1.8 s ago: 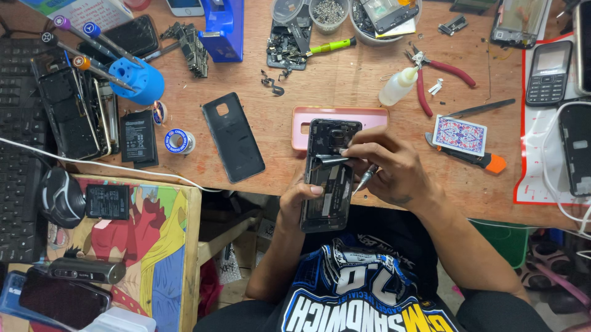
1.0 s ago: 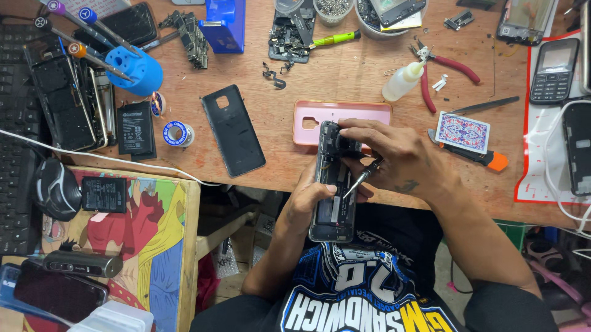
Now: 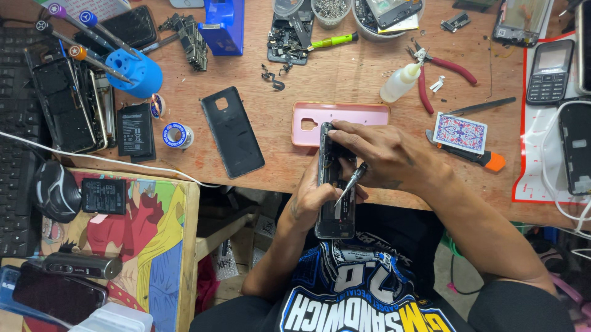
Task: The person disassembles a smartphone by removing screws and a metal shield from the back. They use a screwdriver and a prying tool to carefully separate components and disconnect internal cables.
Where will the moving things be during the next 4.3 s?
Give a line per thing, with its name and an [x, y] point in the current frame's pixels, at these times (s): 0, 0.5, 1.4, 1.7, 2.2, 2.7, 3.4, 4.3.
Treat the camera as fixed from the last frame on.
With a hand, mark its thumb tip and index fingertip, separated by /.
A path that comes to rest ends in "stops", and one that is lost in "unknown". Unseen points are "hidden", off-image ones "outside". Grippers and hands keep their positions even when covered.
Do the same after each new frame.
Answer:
opened black smartphone: [337, 181] [337, 181] [336, 180] [333, 181] [327, 173] [322, 182] [322, 187] [322, 189]
black motherboard shield with flap: [336, 146] [336, 146] [339, 142] [342, 136] [335, 121] [337, 114] [335, 119] [342, 106]
silver screwdriver with red cap: [355, 179] [354, 179] [361, 175] [377, 165] [376, 135] [381, 102] [385, 109] [391, 106]
left hand: [333, 195]/[346, 150] [333, 194]/[347, 159] [330, 194]/[350, 152] [329, 195]/[349, 152] [321, 189]/[343, 149] [309, 191]/[345, 172] [309, 197]/[349, 178] [307, 200]/[346, 174]
right hand: [347, 163]/[332, 131] [349, 164]/[331, 130] [354, 167]/[334, 124] [364, 149]/[336, 113] [356, 114]/[353, 97] [353, 109]/[347, 107] [353, 112]/[348, 118] [362, 102]/[354, 115]

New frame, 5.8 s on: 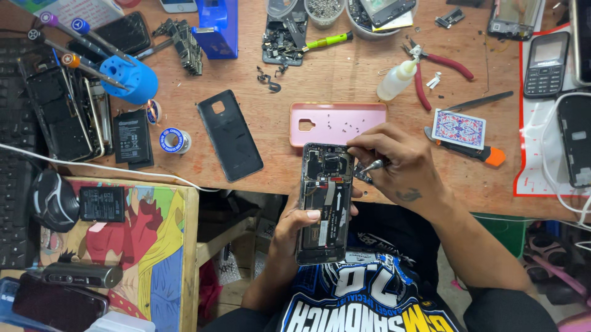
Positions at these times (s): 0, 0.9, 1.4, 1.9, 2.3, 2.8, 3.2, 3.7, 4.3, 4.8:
opened black smartphone: [325, 204] [329, 199] [329, 194] [321, 192] [314, 174] [321, 167] [345, 182] [335, 194] [319, 165] [319, 167]
silver screwdriver with red cap: [373, 166] [362, 161] [385, 141] [422, 133] [427, 129] [410, 126] [411, 128] stops
left hand: [312, 214]/[337, 179] [319, 205]/[339, 172] [322, 202]/[344, 168] [303, 200]/[341, 171] [305, 180]/[326, 151] [315, 175]/[328, 144] [339, 185]/[356, 163] [295, 168]/[340, 152] [342, 166]/[320, 130] [335, 170]/[317, 132]
right hand: [355, 151]/[353, 141] [354, 146]/[360, 139] [364, 141]/[366, 147] [397, 118]/[408, 133] [425, 135]/[425, 121] [413, 135]/[419, 120] [384, 138]/[380, 120] [380, 158]/[369, 147] [377, 145]/[369, 148] [381, 140]/[373, 152]

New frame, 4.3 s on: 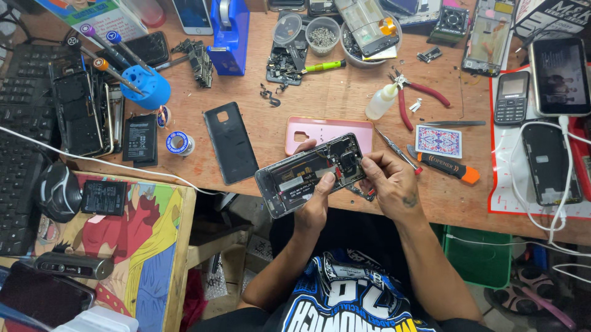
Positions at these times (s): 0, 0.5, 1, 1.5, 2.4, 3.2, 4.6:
opened black smartphone: [311, 175] [311, 176] [304, 183] [266, 211] outside [258, 168] [285, 118]
dark gray handheld tool with long metal tip: [76, 266] [76, 266] [76, 266] [76, 266] [91, 246] [368, 196] [385, 208]
left hand: [331, 175]/[313, 142] [325, 178]/[310, 143] [319, 182]/[297, 151] [278, 207]/[249, 188] [117, 319]/outside [252, 166]/[264, 137] [267, 115]/[294, 96]
right hand: [366, 161]/[359, 163] [369, 155]/[362, 167] [358, 159]/[350, 160] [308, 168]/[307, 172] [110, 252]/[90, 225] [368, 205]/[356, 164] [376, 214]/[379, 176]

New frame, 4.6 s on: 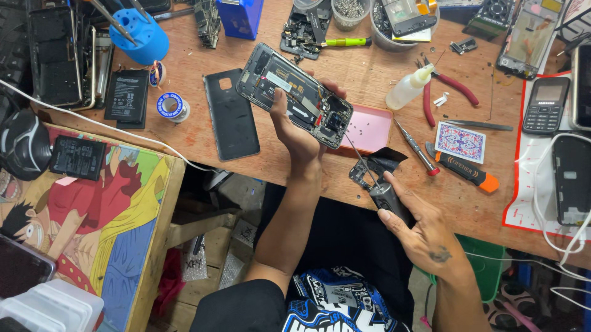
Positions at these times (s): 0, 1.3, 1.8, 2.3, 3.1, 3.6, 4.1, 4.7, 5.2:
left hand: [275, 89]/[308, 72] [275, 99]/[310, 73] [269, 101]/[311, 75] [272, 99]/[310, 73] [271, 100]/[313, 75] [273, 98]/[312, 73] [273, 101]/[315, 76] stops

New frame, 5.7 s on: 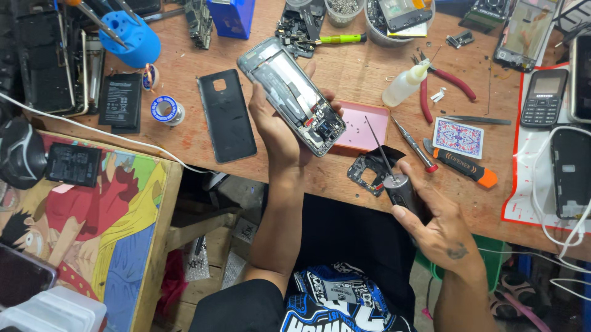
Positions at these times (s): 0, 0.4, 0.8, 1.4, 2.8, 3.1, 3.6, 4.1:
opened black smartphone: [292, 96] [292, 86] [299, 85] [303, 85] [310, 107] [309, 112] [312, 119] [316, 126]
dark gray handheld tool with long metal tip: [406, 201] [409, 206] [407, 205] [410, 200] [401, 196] [397, 197] [395, 196] [391, 195]
left hand: [252, 84]/[310, 64] [245, 75]/[317, 52] [254, 71]/[312, 47] [260, 70]/[317, 49] [264, 91]/[335, 80] [265, 98]/[336, 85] [267, 106]/[337, 92] [272, 114]/[343, 101]
right hand: [393, 212]/[404, 165] [397, 219]/[401, 173] [393, 218]/[395, 173] [399, 213]/[400, 167] [390, 206]/[397, 162] [386, 208]/[393, 164] [383, 206]/[391, 162] [380, 203]/[388, 158]

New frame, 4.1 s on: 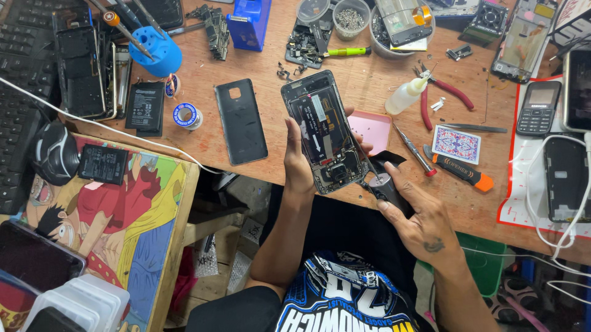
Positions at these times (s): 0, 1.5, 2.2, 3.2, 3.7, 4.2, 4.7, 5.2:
opened black smartphone: [322, 132] [320, 140] [319, 147] [322, 152] [321, 153] [325, 164] [335, 173] [340, 177]
dark gray handheld tool with long metal tip: [392, 196] [386, 202] [378, 205] [377, 193] [384, 212] [384, 193] [383, 190] [380, 190]
left hand: [283, 120]/[348, 109] [284, 137]/[340, 114] [278, 140]/[340, 126] [283, 143]/[346, 131] [279, 143]/[347, 135] [289, 149]/[347, 148] [300, 152]/[352, 156] [307, 157]/[358, 160]
right hand: [381, 204]/[389, 162] [376, 210]/[384, 169] [368, 211]/[376, 171] [367, 200]/[377, 160] [375, 217]/[383, 175] [373, 200]/[382, 157] [373, 203]/[377, 158] [371, 204]/[375, 160]

